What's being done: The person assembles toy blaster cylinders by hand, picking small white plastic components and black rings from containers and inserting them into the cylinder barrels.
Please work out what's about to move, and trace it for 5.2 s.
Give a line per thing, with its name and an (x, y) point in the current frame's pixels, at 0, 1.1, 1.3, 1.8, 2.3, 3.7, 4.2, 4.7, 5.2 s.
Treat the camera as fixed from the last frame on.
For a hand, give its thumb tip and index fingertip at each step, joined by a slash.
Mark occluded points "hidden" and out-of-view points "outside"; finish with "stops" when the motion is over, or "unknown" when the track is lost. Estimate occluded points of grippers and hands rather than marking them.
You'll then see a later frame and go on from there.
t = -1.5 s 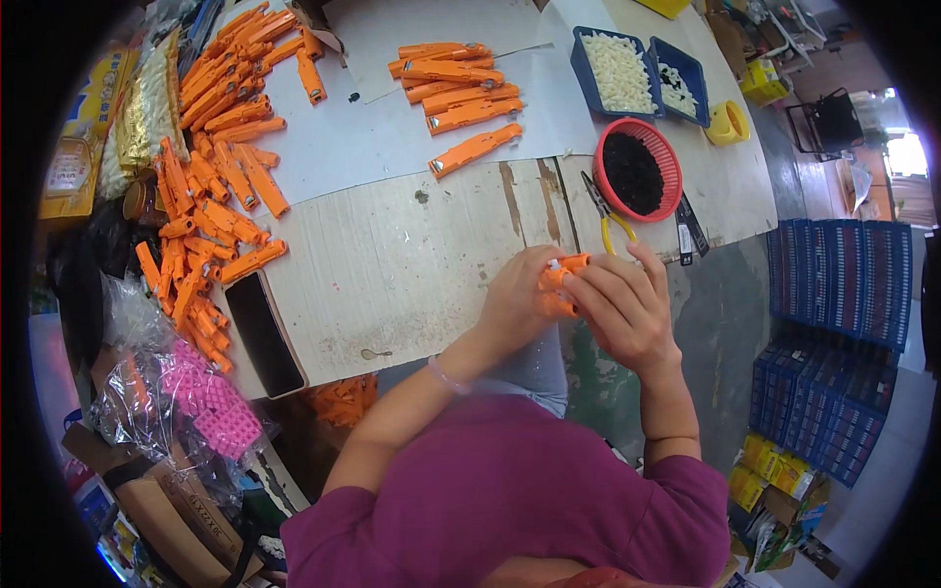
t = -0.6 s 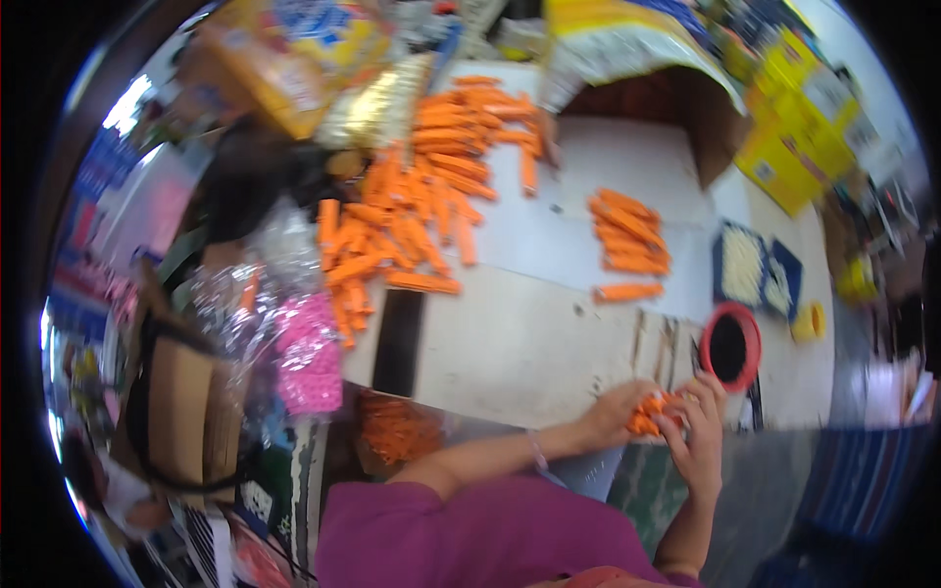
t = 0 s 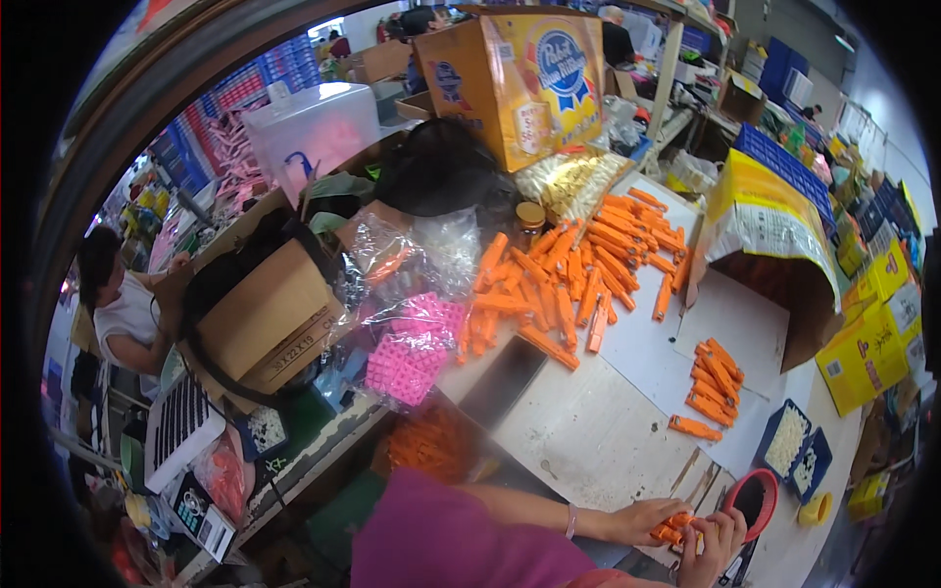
bunch of orange plastic barrels: (673, 528) (657, 531) stops
left hand: (661, 540)/(688, 509) (651, 544)/(674, 516) (650, 542)/(673, 513) (648, 538)/(669, 512) (646, 535)/(671, 504) (653, 533)/(674, 504) (646, 534)/(670, 504) (644, 539)/(671, 506) (642, 542)/(671, 508)
right hand: (692, 527)/(698, 523) (682, 539)/(686, 527) (710, 521)/(714, 510) (766, 446)/(769, 452) (731, 495)/(733, 492) (764, 452)/(765, 457) (758, 484)/(754, 480) (686, 541)/(694, 533) (680, 544)/(688, 535)

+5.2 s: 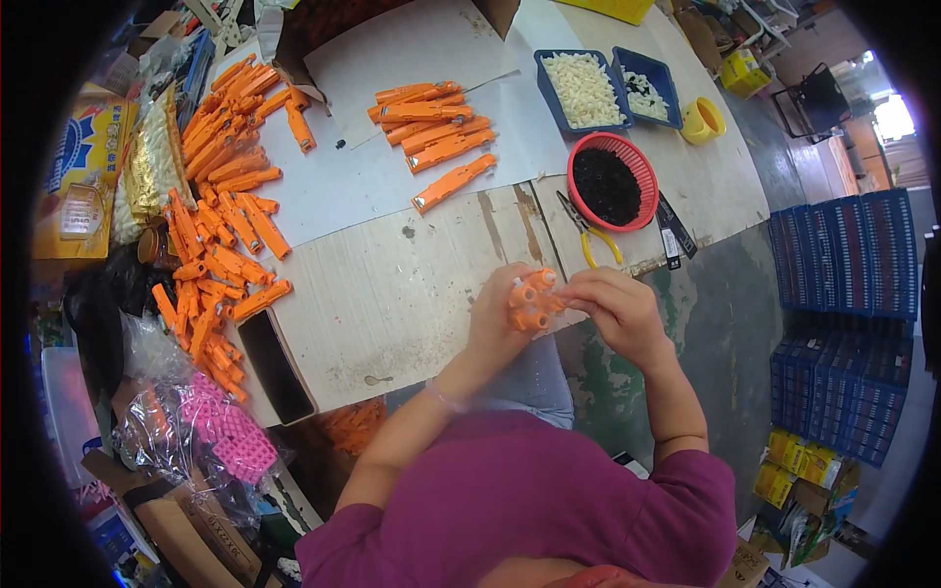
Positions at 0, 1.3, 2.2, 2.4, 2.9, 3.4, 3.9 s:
right hand: (574, 305)/(570, 294) (592, 151)/(586, 138) (557, 303)/(554, 289) (547, 301)/(551, 288) (555, 315)/(548, 306) (547, 166)/(544, 164) (539, 174)/(534, 172)

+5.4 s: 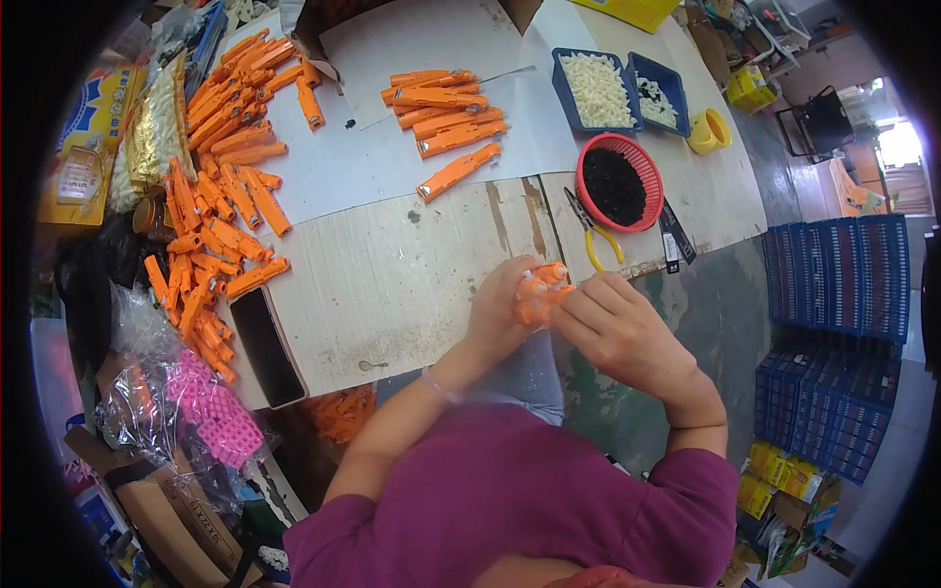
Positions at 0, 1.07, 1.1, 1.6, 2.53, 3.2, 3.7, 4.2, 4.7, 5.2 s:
bunch of orange plastic barrels: (540, 293) (473, 168) (470, 160) (456, 148) stops
bunch of orange plastic barrels: hidden hidden hidden hidden hidden (294, 69) (240, 104) (285, 179) (344, 190) (445, 288)
left hand: (554, 312)/(534, 262) (498, 209)/(492, 144) (498, 202)/(491, 136) (336, 93)/(310, 77) (316, 82)/(307, 63) (310, 91)/(312, 66) (265, 121)/(237, 89) (299, 193)/(271, 166) (367, 208)/(321, 164) (473, 294)/(429, 246)
right hand: (580, 328)/(577, 321) (558, 290)/(575, 295) (550, 291)/(567, 296) (468, 313)/(469, 313) (473, 302)/(496, 312) (475, 305)/(494, 311) (471, 301)/(493, 310) (468, 302)/(487, 309) (477, 293)/(482, 292) (425, 329)/(440, 248)

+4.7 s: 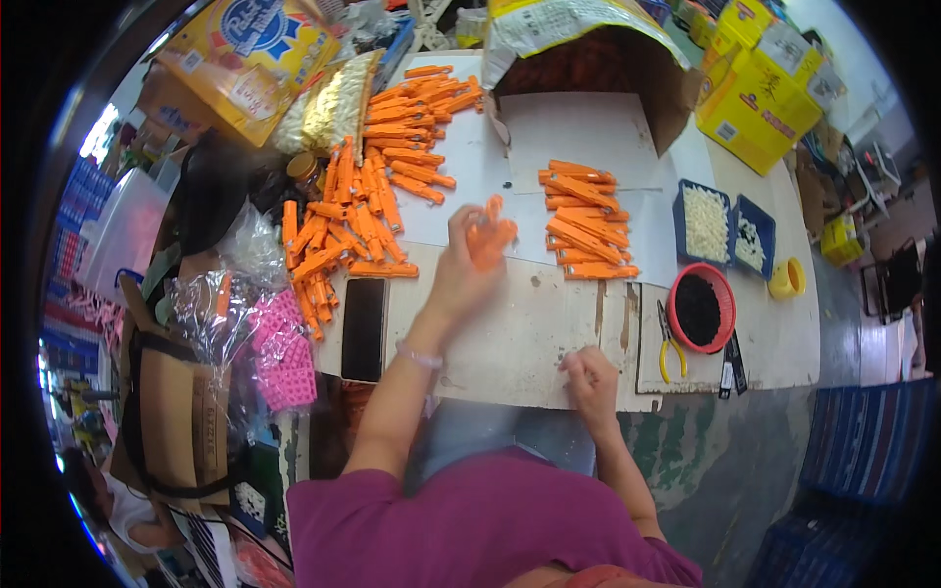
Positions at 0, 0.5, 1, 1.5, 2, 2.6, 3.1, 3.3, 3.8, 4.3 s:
bunch of orange plastic barrels: (490, 235) (540, 346) (570, 367) (621, 376) (611, 406) (600, 387) stops
left hand: (501, 258)/(480, 206) (558, 361)/(538, 308) (582, 378)/(580, 340) (632, 374)/(649, 360) (616, 410)/(626, 376) (606, 394)/(615, 358) stops
right hand: (562, 361)/(566, 362) (512, 371)/(552, 312) (621, 371)/(657, 331) (707, 360)/(706, 346) (712, 331)/(716, 327) (696, 317)/(701, 317) (641, 380)/(640, 373) (636, 387)/(633, 371) stops

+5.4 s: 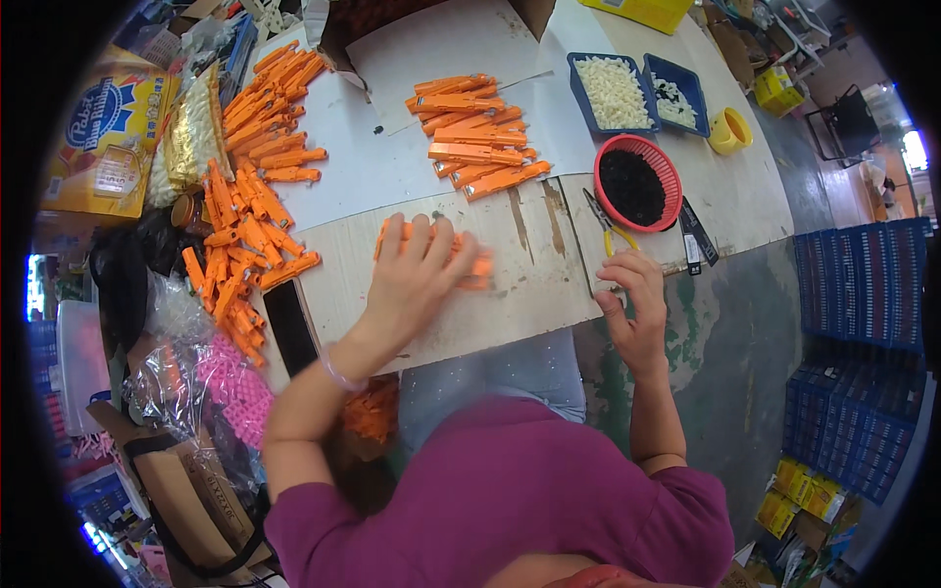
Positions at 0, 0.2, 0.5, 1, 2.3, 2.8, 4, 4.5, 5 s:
bunch of orange plastic barrels: (448, 257) (435, 247) (414, 241) (484, 283) (534, 304) (511, 305) (536, 302) stops
left hand: (446, 265)/(464, 236) (423, 252)/(439, 223) (435, 256)/(418, 213) (512, 293)/(484, 254) (546, 306)/(529, 270) (530, 307)/(514, 267) (549, 317)/(532, 271) stops
right hand: (594, 293)/(604, 274) (582, 296)/(591, 279) (534, 305)/(535, 292) (537, 283)/(536, 275) (582, 280)/(563, 268) (611, 211)/(619, 203) (561, 308)/(564, 299) (545, 295)/(552, 285) (568, 321)/(562, 302)

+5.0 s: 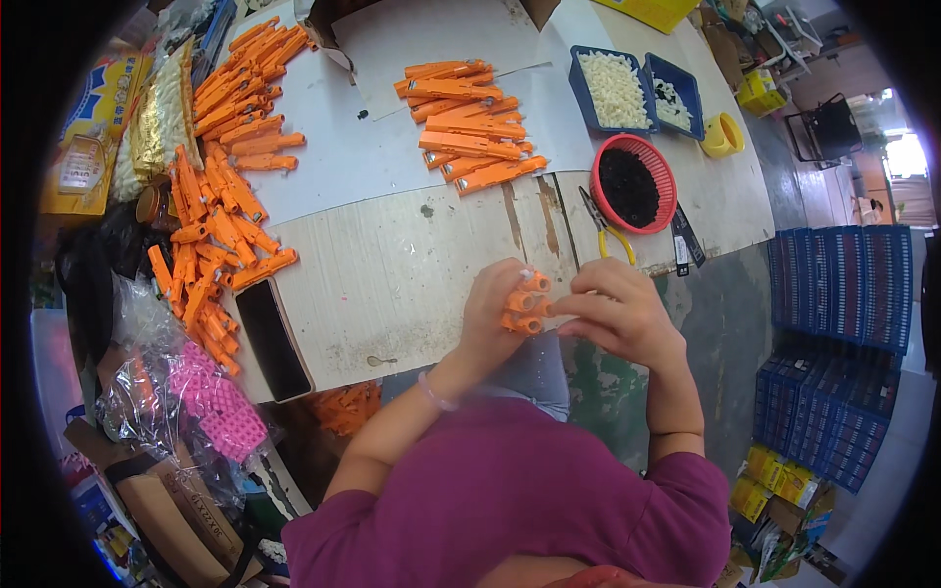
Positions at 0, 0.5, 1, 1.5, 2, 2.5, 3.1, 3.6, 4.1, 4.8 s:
right hand: (567, 325)/(563, 306) (612, 205)/(622, 202) (554, 298)/(553, 287) (546, 320)/(540, 301) (534, 320)/(542, 305) (641, 188)/(646, 180) (625, 193)/(630, 186) (602, 252)/(597, 240) (547, 332)/(546, 323) (554, 329)/(544, 316)

